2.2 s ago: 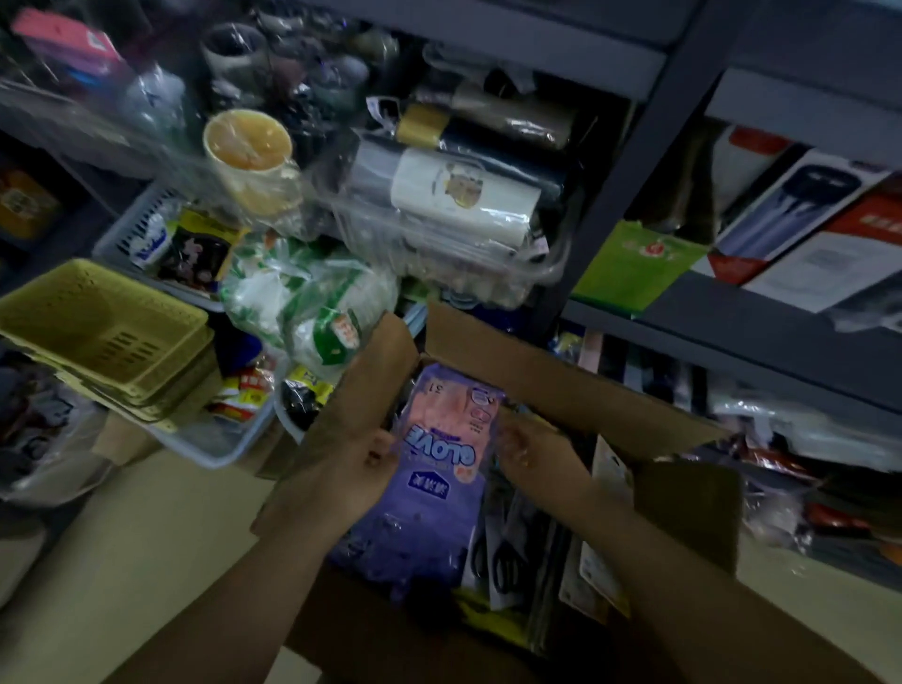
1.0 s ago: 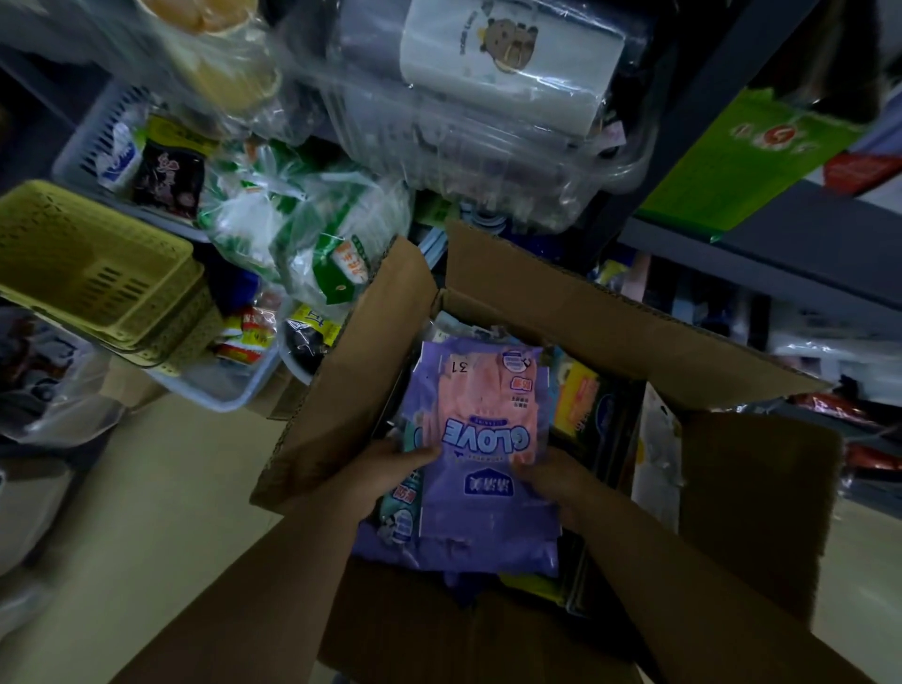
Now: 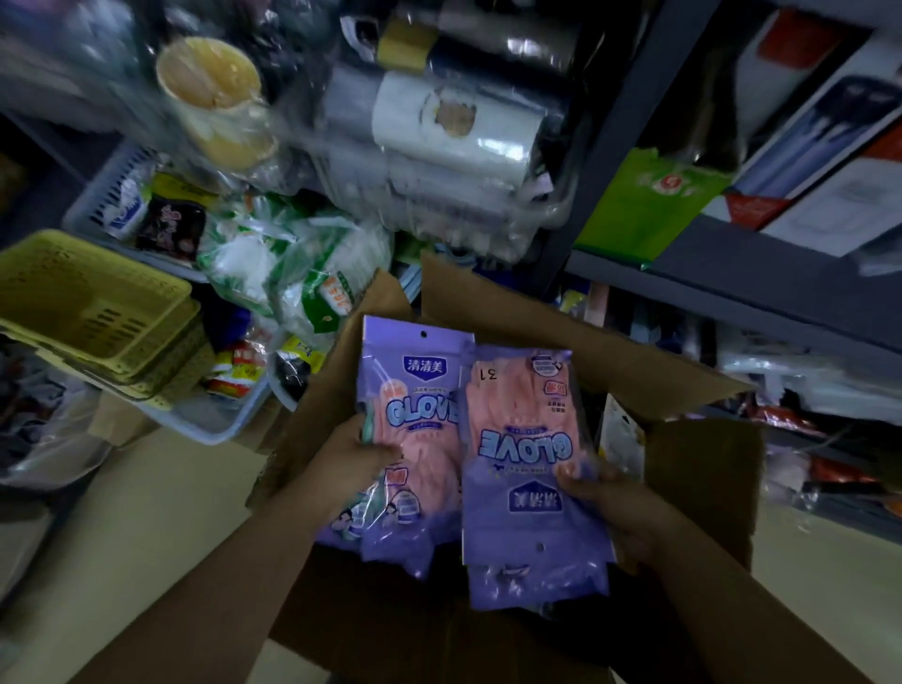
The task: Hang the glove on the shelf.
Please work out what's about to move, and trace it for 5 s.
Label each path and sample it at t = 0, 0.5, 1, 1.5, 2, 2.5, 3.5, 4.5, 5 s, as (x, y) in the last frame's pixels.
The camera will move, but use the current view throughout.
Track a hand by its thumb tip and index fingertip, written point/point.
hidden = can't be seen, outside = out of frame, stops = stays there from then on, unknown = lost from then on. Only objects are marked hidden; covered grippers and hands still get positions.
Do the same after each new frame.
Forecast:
purple packs of pink gloves: (527, 472) (491, 283) hidden outside outside outside hidden outside outside
purple packs of pink gloves: (409, 440) (217, 274) outside outside outside outside hidden outside outside
left hand: (401, 455)/(407, 427) (147, 282)/(134, 163) unknown
right hand: (548, 475)/(538, 461) (549, 320)/(514, 261) unknown

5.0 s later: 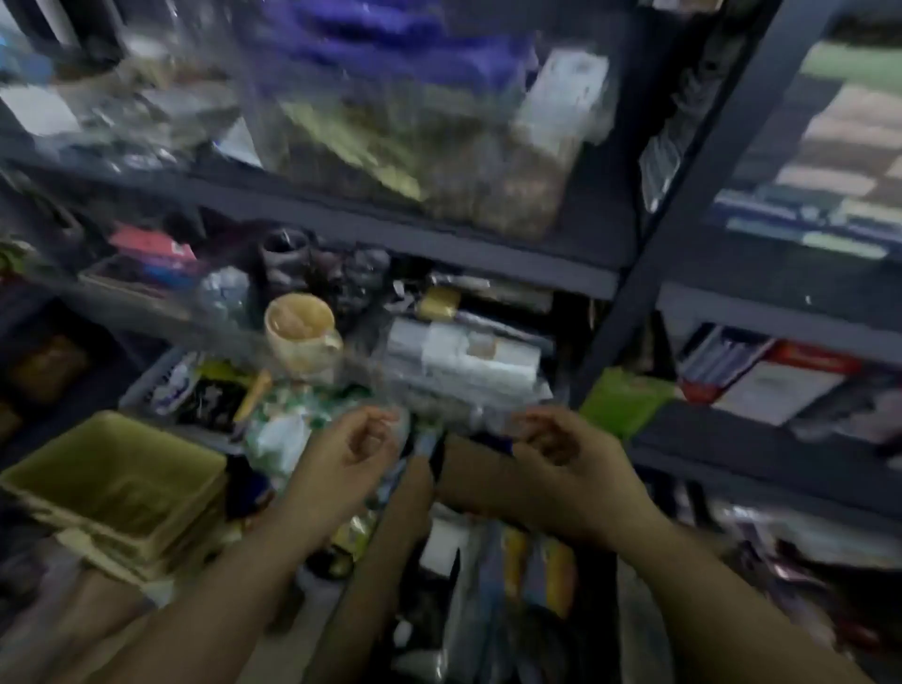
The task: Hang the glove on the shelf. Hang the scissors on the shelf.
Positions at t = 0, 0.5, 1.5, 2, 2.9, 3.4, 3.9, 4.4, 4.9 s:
carded black-handled scissors: hidden outside outside outside outside (497, 677) (585, 637) outside outside
carded black-handled scissors: hidden outside outside outside outside (467, 676) (544, 642) outside outside
left hand: (397, 437)/(404, 421) (478, 618)/(482, 608) (540, 674)/(492, 678) (511, 678)/(502, 677) outside (464, 655)/(456, 659) (537, 644)/(549, 649) (585, 672)/(570, 673) (533, 648)/(549, 657)
right hand: (510, 446)/(507, 420) (582, 647)/(584, 633) outside/(615, 674) outside/(613, 674) outside (495, 657)/(489, 641) (574, 645)/(574, 623) outside outside

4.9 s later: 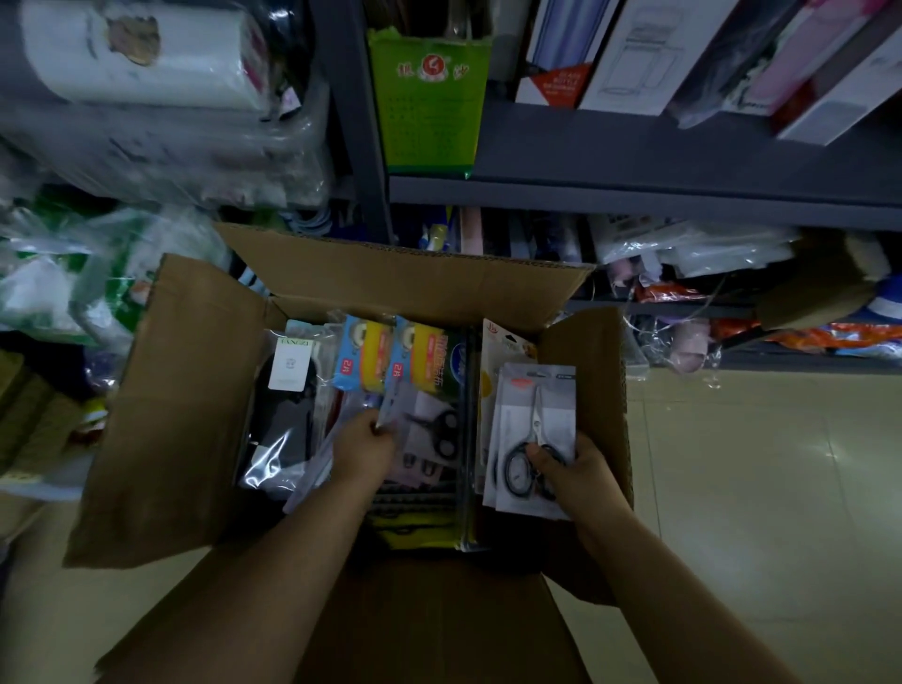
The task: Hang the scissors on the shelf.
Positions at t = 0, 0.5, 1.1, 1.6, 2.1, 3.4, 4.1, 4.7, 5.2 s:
carded black-handled scissors: (536, 440) (515, 431) (377, 427) (245, 432) (75, 387) hidden hidden hidden hidden
carded black-handled scissors: (493, 444) (479, 435) (364, 423) (252, 428) (154, 376) hidden hidden hidden hidden
carded black-handled scissors: (427, 426) (272, 436) (164, 482) (206, 471) (100, 404) hidden hidden hidden hidden
left hand: (388, 426)/(399, 430) (222, 422)/(228, 417) (96, 427)/(112, 431) (153, 396)/(180, 395) (183, 414)/(166, 348) unknown
right hand: (529, 442)/(535, 428) (513, 435)/(519, 420) (391, 419)/(396, 397) (287, 420)/(290, 398) (207, 358)/(198, 336) outside unknown

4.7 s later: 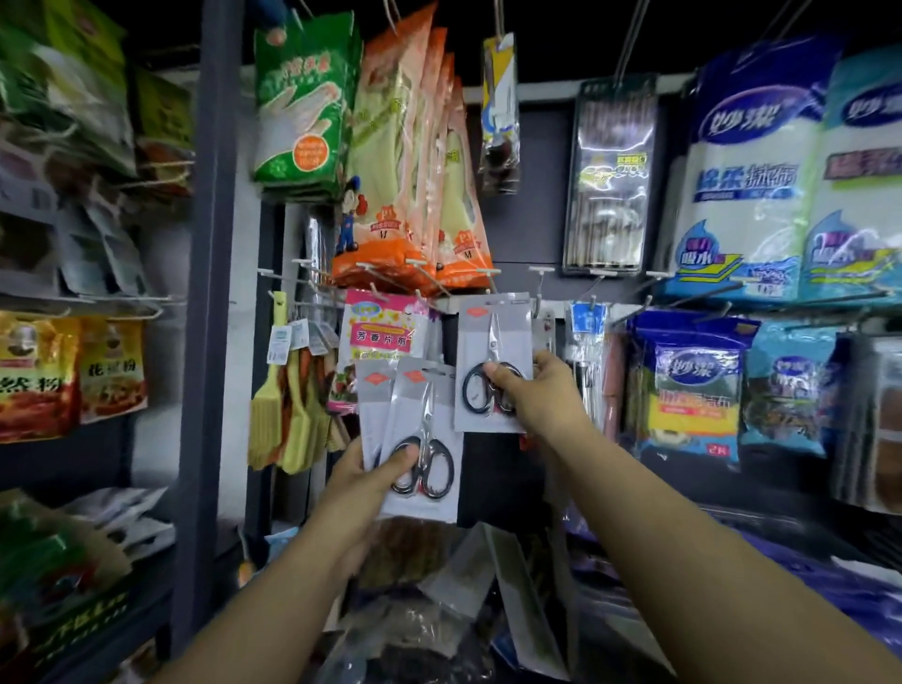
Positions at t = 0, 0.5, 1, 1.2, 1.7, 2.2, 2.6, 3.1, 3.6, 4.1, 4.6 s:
carded black-handled scissors: (493, 362) (475, 348) (476, 348) (478, 347) (484, 361) (482, 354) (482, 354) hidden hidden hidden hidden
carded black-handled scissors: (423, 440) (396, 427) (384, 428) (390, 430) (394, 434) (410, 438) (449, 424) (480, 350) (490, 363) (483, 363) hidden
carded black-handled scissors: (374, 412) (343, 396) (333, 398) (340, 399) (346, 402) (355, 413) (386, 432) (380, 432) (389, 434) (398, 437) (481, 368)
left hand: (417, 449)/(411, 427) (389, 437)/(385, 412) (377, 441)/(373, 415) (382, 443)/(377, 415) (386, 446)/(383, 418) (403, 450)/(398, 424) (392, 432)/(400, 416) (375, 433)/(385, 423) (385, 437)/(393, 424) (396, 442)/(405, 429) (390, 453)/(398, 453)
right hand: (484, 362)/(497, 357) (468, 343)/(479, 343) (475, 352)/(506, 323) (479, 346)/(512, 306) (482, 371)/(497, 332) (437, 436)/(453, 409) (454, 445)/(467, 424) (485, 367)/(497, 353) (501, 374)/(517, 360) (459, 431)/(469, 427) (490, 411)/(487, 409)

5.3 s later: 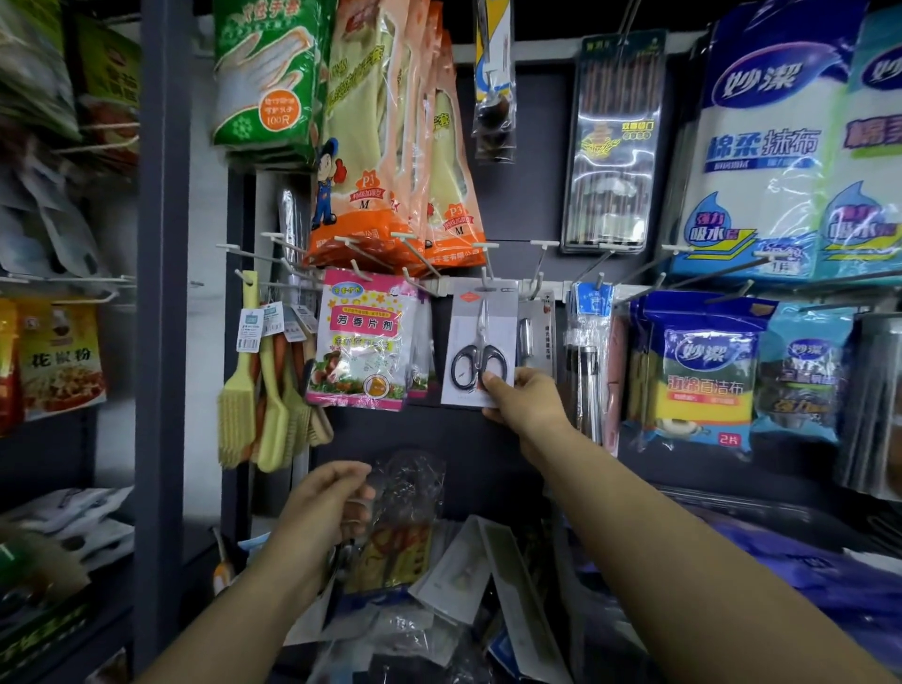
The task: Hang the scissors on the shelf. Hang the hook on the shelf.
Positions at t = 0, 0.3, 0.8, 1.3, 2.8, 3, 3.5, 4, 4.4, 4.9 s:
left hand: (363, 476)/(374, 472) (354, 488)/(367, 486) (378, 564)/(394, 560) outside unknown
right hand: (483, 373)/(485, 377) (476, 374)/(489, 390) (496, 551)/(494, 547) outside unknown

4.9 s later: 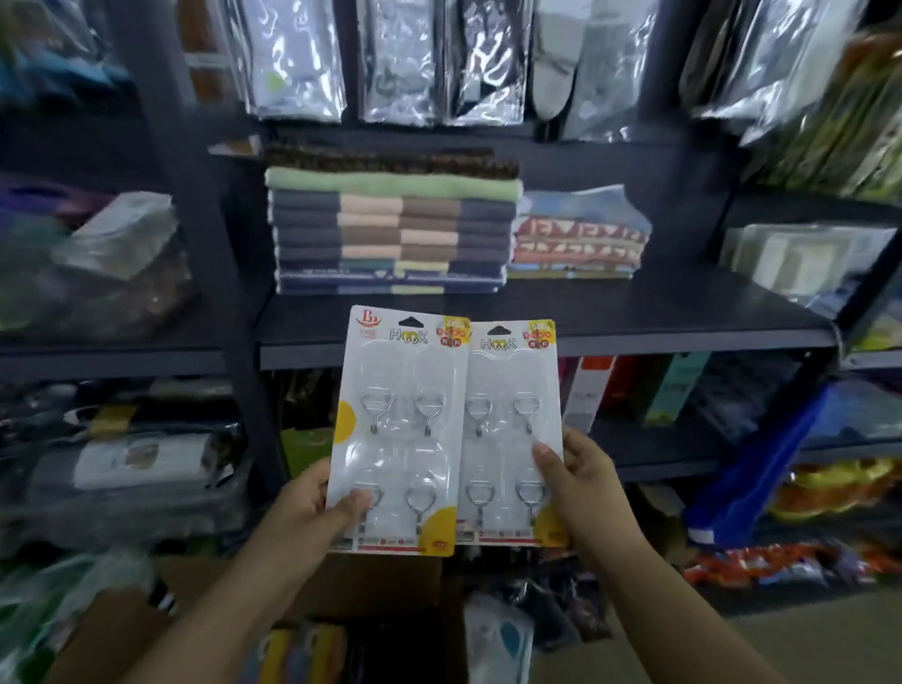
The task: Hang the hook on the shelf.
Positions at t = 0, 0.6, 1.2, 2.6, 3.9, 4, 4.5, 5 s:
white and yellow hook pack: (399, 430) (584, 242) (599, 102) outside outside outside outside outside
white and yellow hook pack: (507, 433) (723, 255) (761, 90) outside outside stops
left hand: (371, 489)/(375, 463) (599, 284)/(589, 247) (594, 120)/(606, 89) outside outside outside outside outside
right hand: (534, 443)/(527, 433) (789, 247)/(783, 238) (826, 79)/(819, 73) outside outside outside outside outside

